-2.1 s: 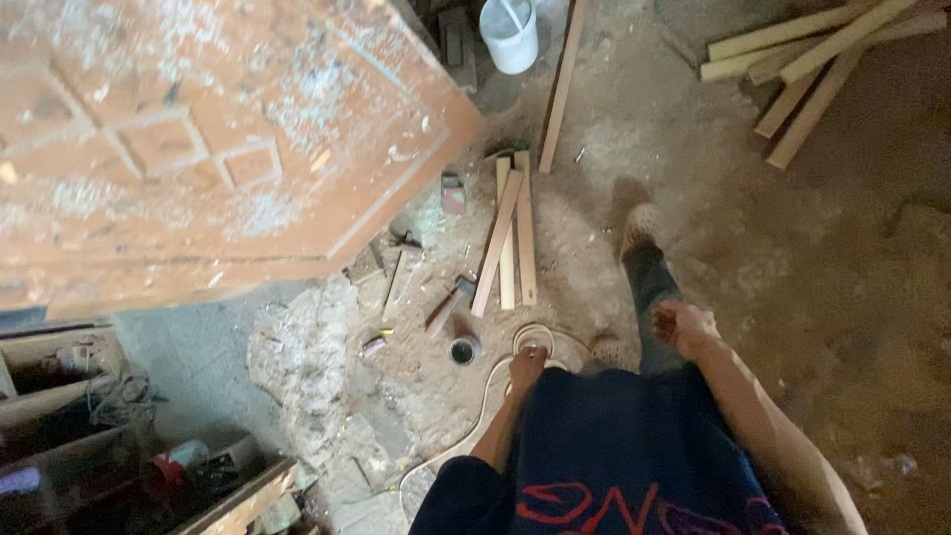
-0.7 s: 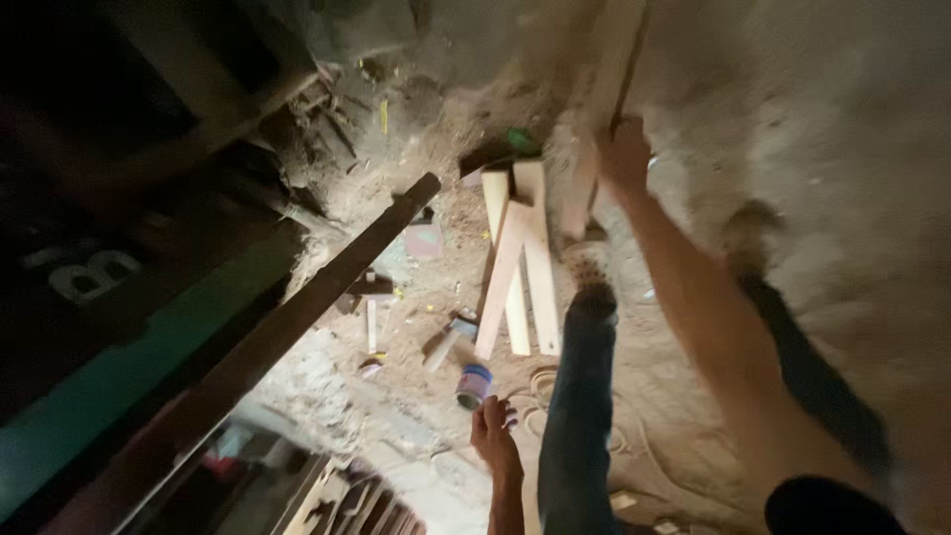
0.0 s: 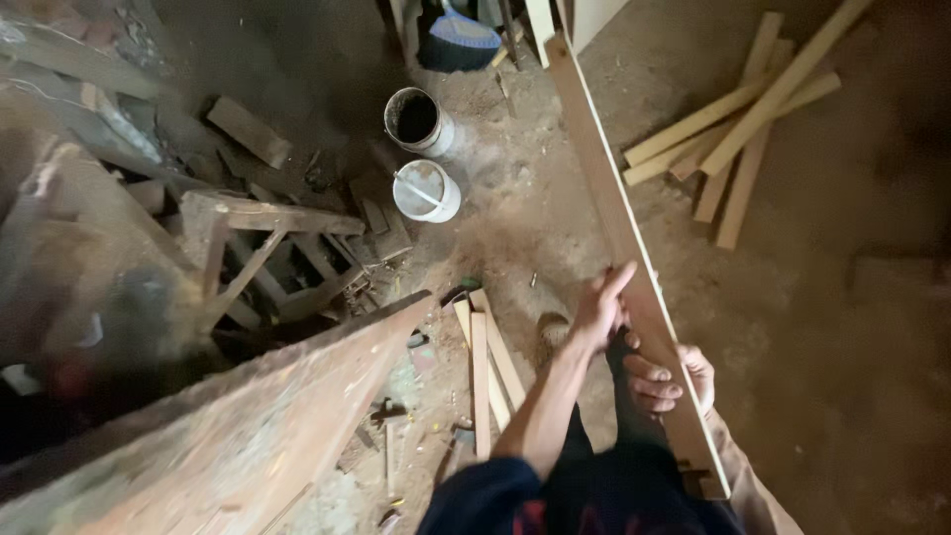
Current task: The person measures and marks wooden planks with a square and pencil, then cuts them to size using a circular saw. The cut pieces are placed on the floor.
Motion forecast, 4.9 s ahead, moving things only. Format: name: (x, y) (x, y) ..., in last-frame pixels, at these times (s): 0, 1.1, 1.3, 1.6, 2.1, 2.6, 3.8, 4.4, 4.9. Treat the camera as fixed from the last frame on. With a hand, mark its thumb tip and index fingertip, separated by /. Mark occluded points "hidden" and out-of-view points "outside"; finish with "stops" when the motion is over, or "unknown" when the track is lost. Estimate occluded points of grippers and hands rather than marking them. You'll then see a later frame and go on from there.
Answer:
notched wooden plank: (632, 267) outside outside outside outside outside outside outside outside
left hand: (624, 270)/(627, 272) outside outside outside outside outside outside outside outside
right hand: (680, 343)/(635, 340) outside outside outside outside outside outside outside outside

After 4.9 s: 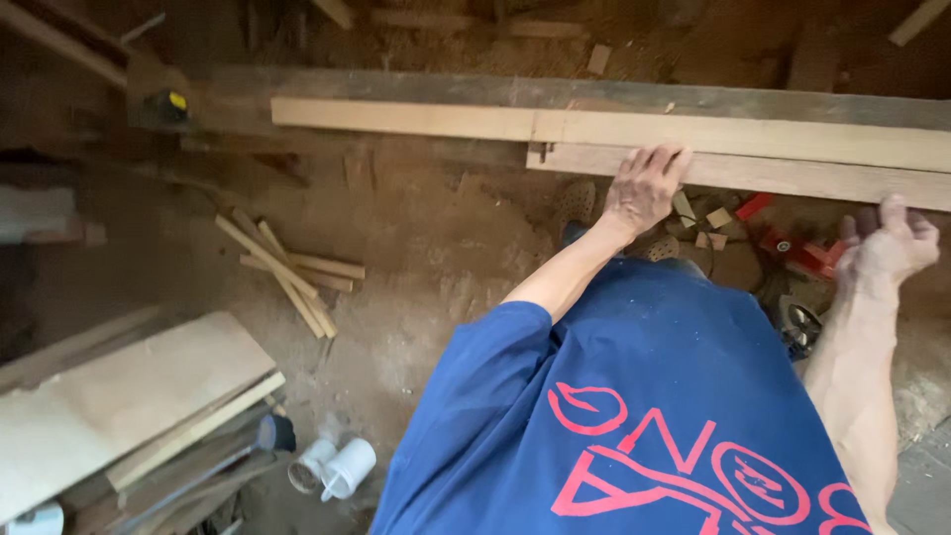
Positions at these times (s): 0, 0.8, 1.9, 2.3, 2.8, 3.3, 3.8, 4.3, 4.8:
notched wooden plank: (750, 175) (818, 179) (755, 171) (755, 155) stops
steel try square with red handle: (753, 205) (753, 205) (753, 205) (753, 205) (753, 205) (753, 205) (753, 205) (765, 188) (761, 265)
black marking pencil: hidden hidden hidden hidden hidden hidden hidden (755, 189) (807, 256)
left hand: (672, 175)/(684, 150) (729, 192)/(766, 106) (657, 184)/(691, 146) (710, 245)/(732, 224) (733, 313)/(731, 306) (745, 263)/(743, 252) (719, 204)/(718, 195) (704, 230)/(701, 222) (690, 269)/(689, 259)
right hand: (898, 195)/(909, 203) (869, 191)/(863, 199) (780, 183)/(771, 196) (714, 259)/(708, 264) (713, 312)/(706, 313) (728, 259)/(726, 261) (725, 182)/(731, 176) (736, 202)/(741, 208) (713, 278)/(715, 283)

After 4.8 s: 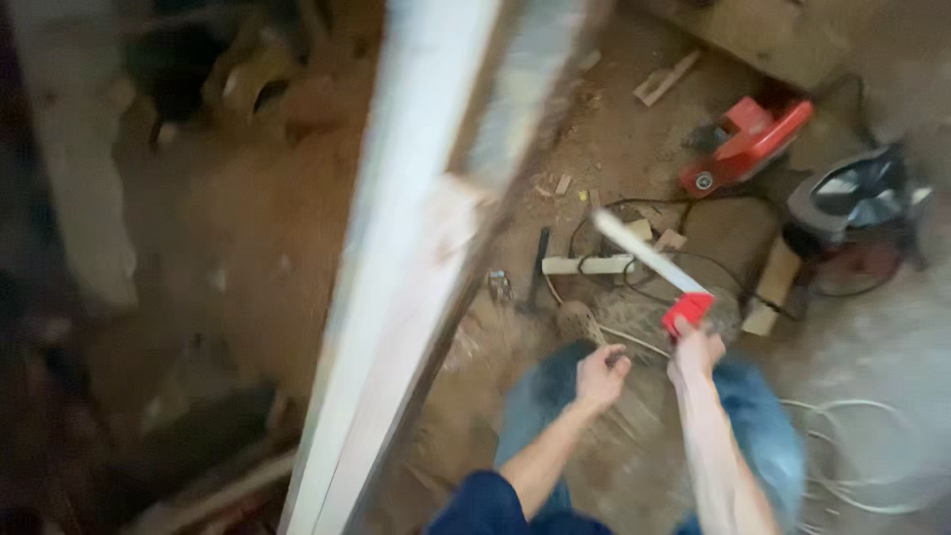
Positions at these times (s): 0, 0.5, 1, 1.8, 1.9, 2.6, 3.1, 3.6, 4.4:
notched wooden plank: (398, 342) (398, 342) (398, 342) (398, 342) (398, 342) (398, 342) (398, 342) (398, 342) (411, 389)
steel try square with red handle: (669, 275) (613, 466) (278, 355) (240, 327) (242, 326) (248, 322) (253, 320) (276, 332) (530, 369)
black marking pencil: (669, 230) (880, 520) (521, 305) (617, 322) (594, 326) (549, 348) (514, 308) (511, 304) hidden
left hand: (627, 361)/(621, 347) (517, 464)/(514, 447) (465, 431)/(415, 345) (458, 413)/(432, 335) (461, 412)/(434, 336) (465, 411)/(437, 332) (462, 415)/(433, 338) (472, 411)/(437, 334) (394, 454)/(353, 445)
right hand: (678, 315)/(689, 313) (683, 503)/(721, 482) (480, 349)/(492, 345) (577, 331)/(567, 334) (543, 330)/(546, 323) (491, 328)/(509, 319) (476, 343)/(513, 362) (483, 345)/(505, 359) (585, 269)/(562, 240)

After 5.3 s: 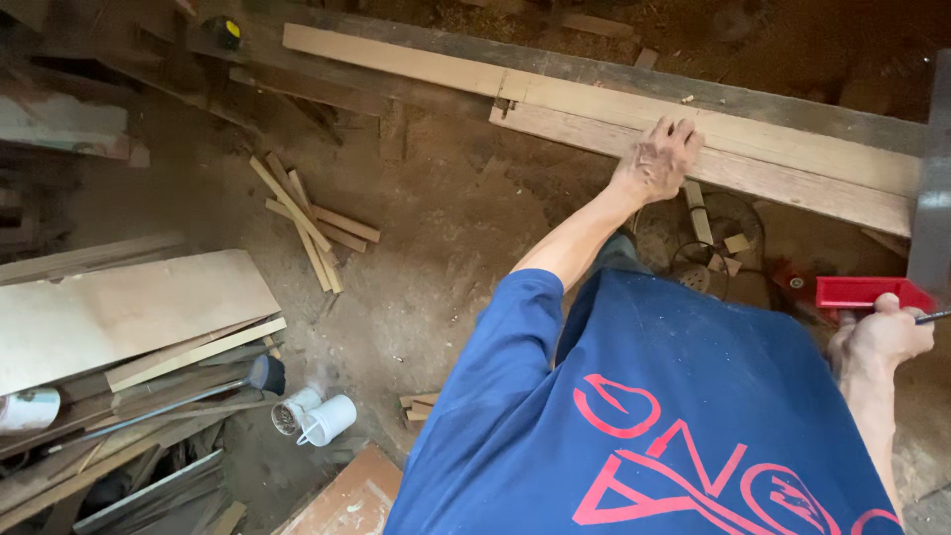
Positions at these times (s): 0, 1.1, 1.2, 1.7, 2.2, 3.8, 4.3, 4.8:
notched wooden plank: (701, 165) (728, 170) (764, 183) (774, 192) (771, 190) (725, 199) (683, 186) (708, 170)
steel try square with red handle: (927, 245) (943, 247) (933, 265) (894, 261) (920, 251) hidden hidden (888, 308)
black marking pencil: (933, 317) outside outside (929, 352) outside hidden hidden hidden
left hand: (675, 160)/(693, 138) (677, 164)/(700, 147) (678, 167)/(696, 152) (685, 191)/(704, 177) (685, 189)/(709, 158) (698, 189)/(711, 178) (711, 193)/(721, 180) (744, 185)/(751, 173)
right hand: (892, 297)/(913, 289) (907, 314)/(922, 317) (898, 320)/(912, 323) (858, 331)/(873, 341) (890, 334)/(902, 359) unknown

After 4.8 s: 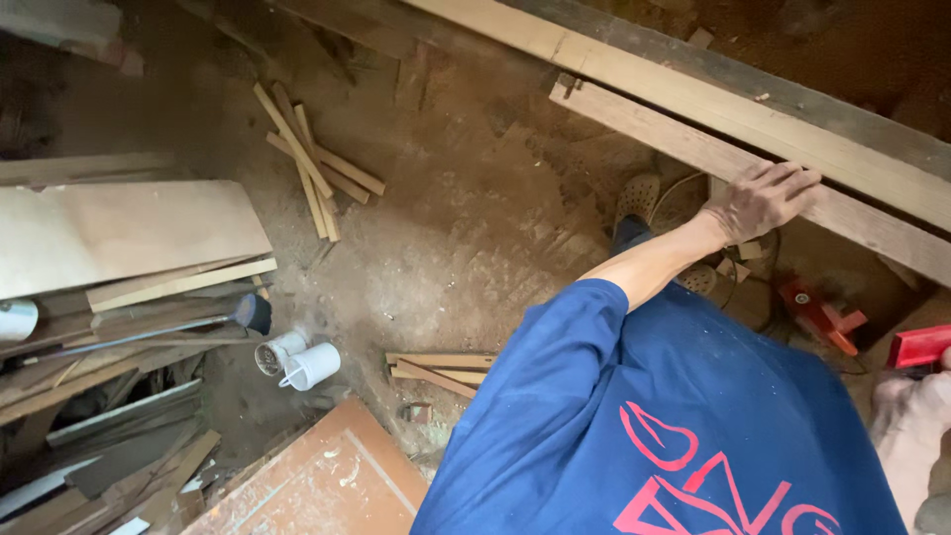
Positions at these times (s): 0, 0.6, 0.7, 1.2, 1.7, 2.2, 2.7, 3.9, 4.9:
notched wooden plank: (765, 175) (775, 178) (778, 179) (769, 175) (772, 180) (786, 185) (829, 201) (836, 206) (841, 204)
steel try square with red handle: (924, 346) (937, 346) (939, 344) (937, 340) outside outside outside outside outside
left hand: (802, 198)/(814, 186) (784, 189)/(808, 173) (780, 189)/(807, 172) (779, 191)/(808, 168) (767, 188)/(799, 172) (773, 192)/(805, 172) (770, 196)/(804, 170) stops
right hand: outside outside outside outside outside outside outside outside (946, 370)/outside

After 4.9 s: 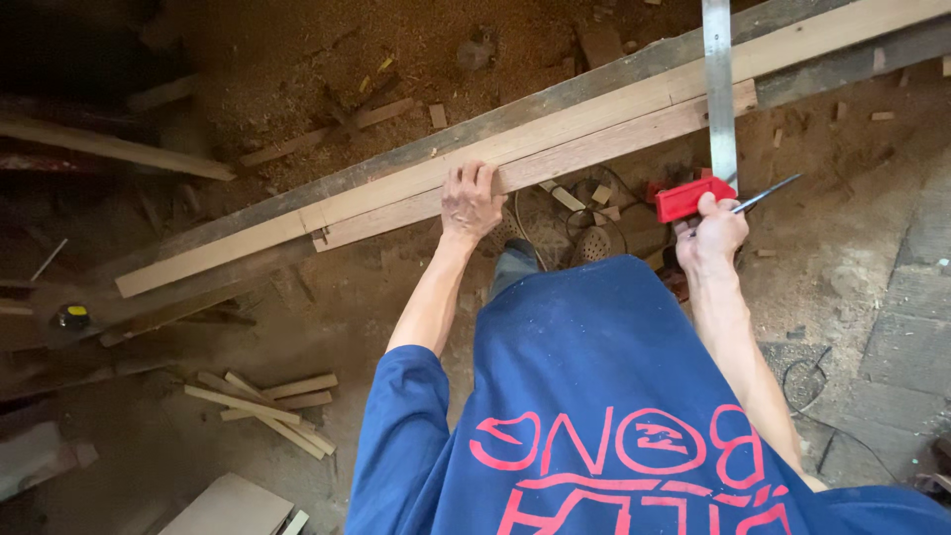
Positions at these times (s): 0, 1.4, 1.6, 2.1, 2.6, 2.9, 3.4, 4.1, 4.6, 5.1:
notched wooden plank: (535, 166) (543, 186) (544, 177) (491, 180) (496, 178) (497, 176) (497, 179) (509, 175) (507, 171) (519, 173)
steel try square with red handle: (722, 134) (627, 158) (645, 156) (670, 196) (637, 142) (627, 137) (632, 137) (646, 128) (641, 132) (647, 139)
black marking pencil: (755, 199) (715, 197) (712, 196) (706, 196) (700, 195) (698, 195) (706, 199) (717, 198) (718, 200) (725, 201)
left hand: (500, 199)/(493, 166) (505, 213)/(510, 193) (501, 208)/(511, 189) (510, 187)/(508, 159) (509, 175)/(510, 155) (509, 173)/(510, 154) (506, 183)/(507, 164) (518, 176)/(514, 164) (514, 174)/(517, 145) (518, 181)/(520, 161)
right hand: (707, 195)/(720, 201) (661, 209)/(682, 224) (674, 211)/(685, 210) (678, 192)/(670, 184) (663, 189)/(685, 197) (662, 191)/(679, 196) (667, 195)/(686, 201) (677, 191)/(698, 201) (678, 193)/(699, 203) (682, 199)/(702, 210)

